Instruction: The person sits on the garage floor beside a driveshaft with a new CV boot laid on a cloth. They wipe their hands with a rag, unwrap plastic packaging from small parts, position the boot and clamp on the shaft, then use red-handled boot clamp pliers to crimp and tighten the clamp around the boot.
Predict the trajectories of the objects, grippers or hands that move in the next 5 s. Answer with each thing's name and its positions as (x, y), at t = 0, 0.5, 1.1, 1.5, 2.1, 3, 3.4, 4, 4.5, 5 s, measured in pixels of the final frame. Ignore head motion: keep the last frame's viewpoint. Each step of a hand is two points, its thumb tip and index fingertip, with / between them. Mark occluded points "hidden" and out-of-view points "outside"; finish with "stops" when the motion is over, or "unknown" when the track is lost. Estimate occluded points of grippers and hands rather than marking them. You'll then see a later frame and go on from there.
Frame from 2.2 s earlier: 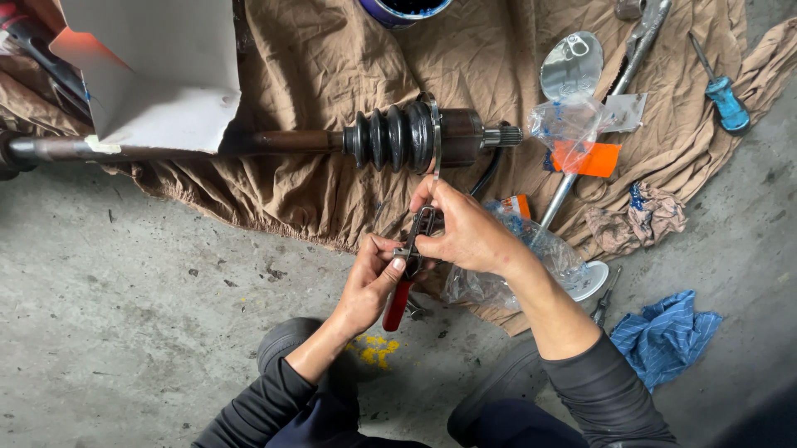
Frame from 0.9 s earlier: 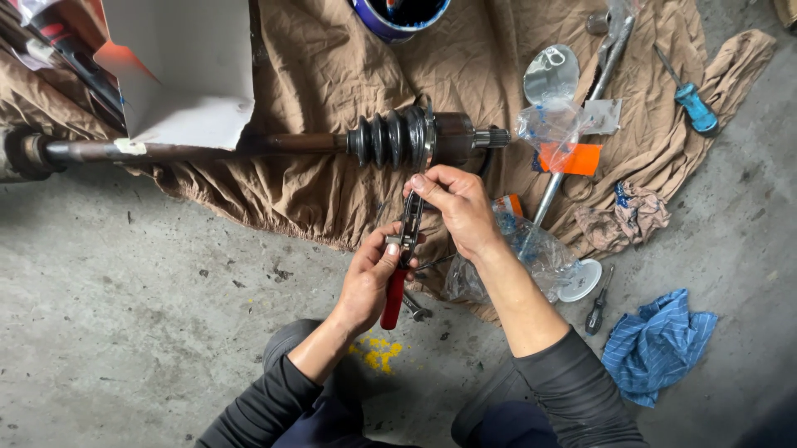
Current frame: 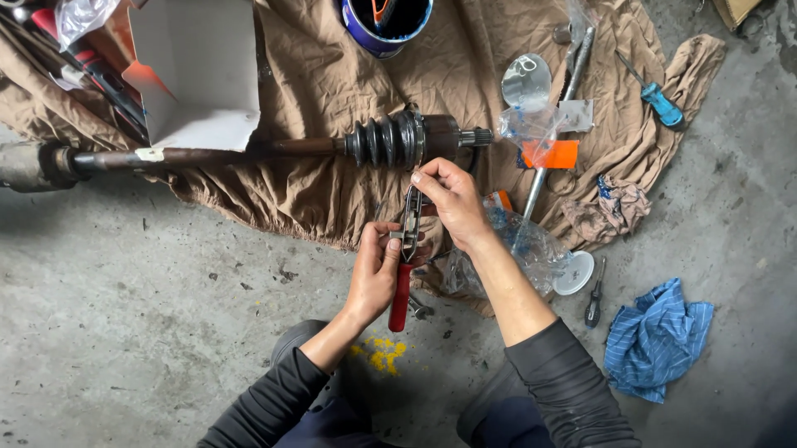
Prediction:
red-handled boot clamp tool: (406, 259) (412, 254) (418, 256) (418, 255) (420, 252) (416, 251) stops
silver combination wrench: (412, 302) (412, 302) (412, 302) (412, 302) (412, 302) (412, 302) (412, 302) (384, 268) (384, 268) (393, 248)
left hand: (395, 238)/(400, 228) (394, 248)/(400, 230) (407, 234)/(397, 243) (406, 228)/(412, 242) (405, 227)/(400, 246) (398, 219)/(398, 242) (379, 231)/(366, 228) (385, 266)/(361, 261) (375, 270)/(363, 270) (382, 239)/(384, 222)
right hand: (416, 177)/(415, 181) (417, 176)/(419, 181) (416, 177)/(414, 181) (423, 186)/(412, 185) (412, 237)/(408, 234) (416, 245)/(402, 231) (418, 245)/(405, 227) (417, 244)/(404, 231) stops

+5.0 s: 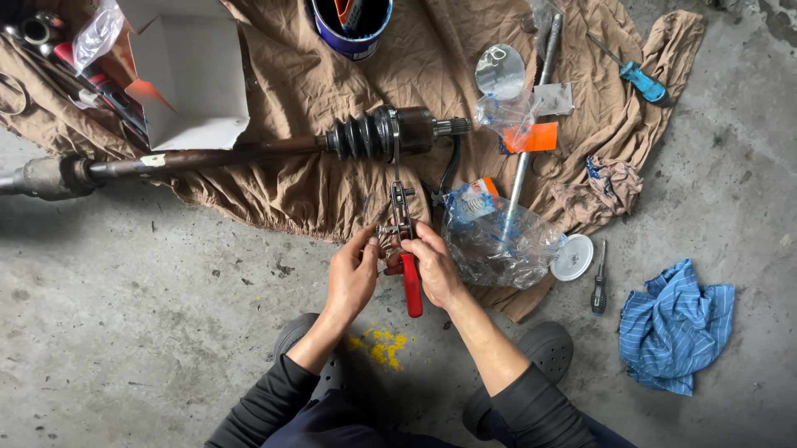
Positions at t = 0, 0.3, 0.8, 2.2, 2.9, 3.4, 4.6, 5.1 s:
silver combination wrench: (376, 239) (381, 244) (385, 241) (356, 204) (365, 184) (369, 184) (379, 199) (385, 198)
left hand: (375, 239)/(377, 224) (376, 240)/(387, 228) (383, 242)/(393, 233) (362, 227)/(391, 220) (362, 213)/(354, 213) (365, 222)/(382, 214) (379, 224)/(394, 154) (395, 189)/(398, 159)
right hand: (408, 240)/(395, 233) (407, 240)/(391, 226) (410, 237)/(395, 230) (413, 238)/(401, 212) stops

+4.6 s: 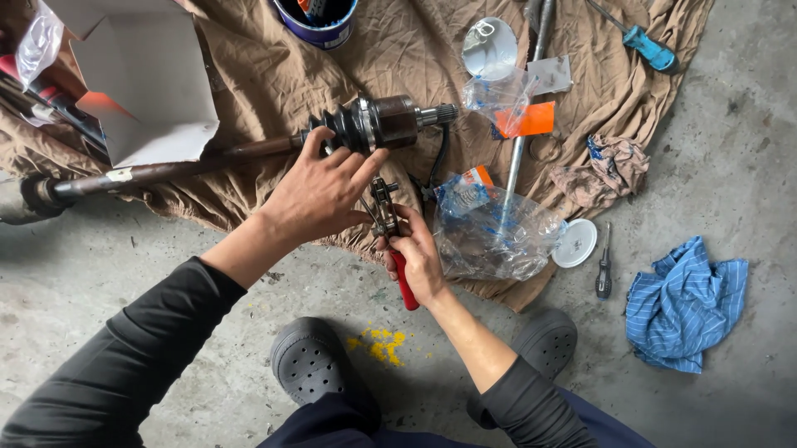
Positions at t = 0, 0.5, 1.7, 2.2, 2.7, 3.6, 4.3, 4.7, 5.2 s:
red-handled boot clamp tool: (394, 245) (394, 244) (393, 242) (394, 243) (401, 231) (404, 233) (401, 231) (400, 229) (397, 226)
silver combination wrench: (362, 202) (366, 202) (352, 188) (371, 194) (389, 247) (364, 219) (365, 161) (377, 168) (385, 246)
left hand: (369, 224)/(379, 149) (381, 187)/(382, 155) (345, 178)/(334, 174) (380, 199)/(376, 181) (402, 293)/(401, 268) (354, 230)/(357, 212) (356, 166)/(336, 124) (376, 174)/(358, 127) (397, 289)/(393, 263)
right hand: (397, 239)/(389, 207) (398, 240)/(389, 207) (395, 239)/(387, 210) (393, 234)/(388, 206) (402, 214)/(390, 189) (407, 219)/(389, 205) (404, 218)/(386, 208) (397, 219)/(391, 191) (403, 222)/(389, 194)

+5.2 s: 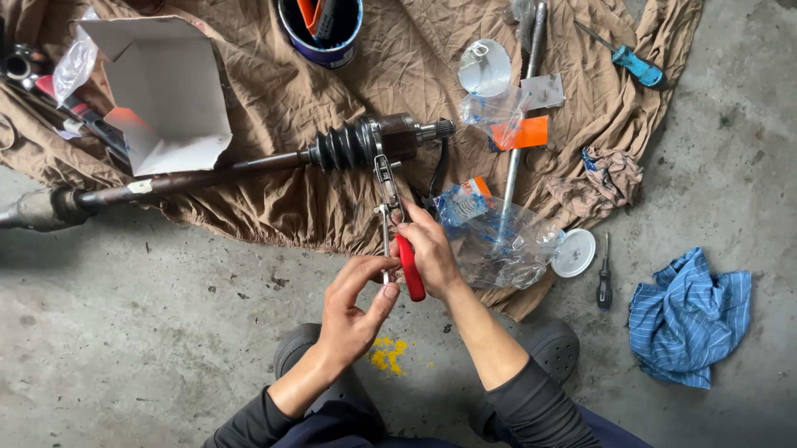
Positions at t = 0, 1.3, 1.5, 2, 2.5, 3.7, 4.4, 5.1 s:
red-handled boot clamp tool: (398, 228) (399, 226) (403, 227) (404, 229) (400, 238) (412, 239) (402, 241) (396, 236)
silver combination wrench: (386, 245) (348, 182) (357, 200) (366, 218) (379, 260) (372, 258) hidden hidden
left hand: (396, 286)/(393, 262) (346, 184)/(338, 168) (364, 207)/(357, 190) (378, 223)/(382, 196) (386, 239)/(387, 218) (371, 245)/(374, 250) (384, 216)/(393, 213) (361, 215)/(372, 222)
right hand: (404, 224)/(391, 197) (405, 213)/(390, 209) (406, 215)/(391, 218) (406, 222)/(390, 204) (398, 225)/(388, 220) (413, 221)/(406, 222) (401, 234)/(393, 218) (396, 231)/(386, 220)

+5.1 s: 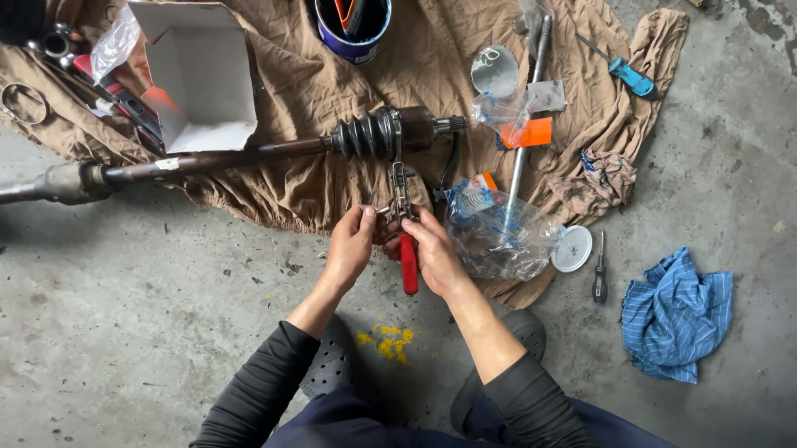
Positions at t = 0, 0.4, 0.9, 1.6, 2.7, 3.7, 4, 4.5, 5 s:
left hand: (371, 208)/(381, 215) (373, 211)/(382, 211) (399, 198)/(400, 211) (403, 202)/(395, 213) (398, 202)/(400, 212) (383, 215)/(389, 196) (384, 214)/(389, 186) (395, 217)/(388, 173) (383, 204)/(388, 184)

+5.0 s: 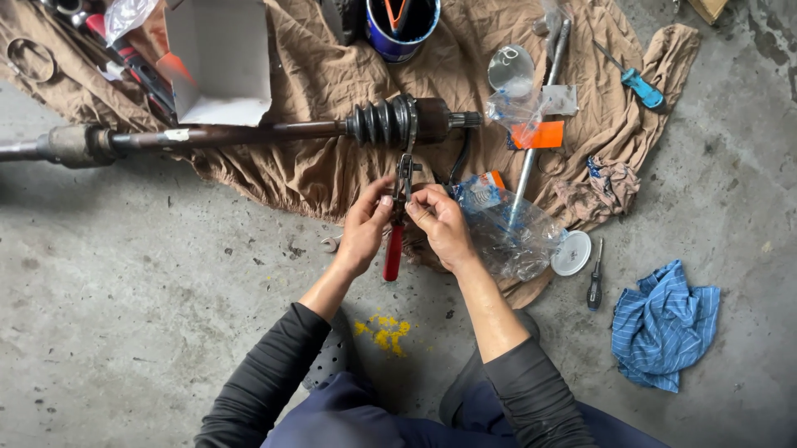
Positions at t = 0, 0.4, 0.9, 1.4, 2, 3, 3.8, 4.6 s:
metal boot clamp band: (412, 126) (412, 126) (413, 128) (412, 127) (412, 128) (411, 126) (400, 131) (396, 131)
left hand: (388, 198)/(394, 179) (390, 199)/(393, 195) (394, 197)/(396, 188) (396, 196)/(397, 190) (415, 200)/(396, 188) (400, 216)/(390, 195) (400, 222)/(388, 199) (384, 205)/(391, 201)
right hand: (408, 206)/(407, 211) (409, 198)/(408, 203) (415, 190)/(413, 193) (417, 186)/(415, 183) (420, 185)/(418, 187) (415, 188)/(421, 176) (405, 221)/(394, 209) (405, 214)/(401, 203)

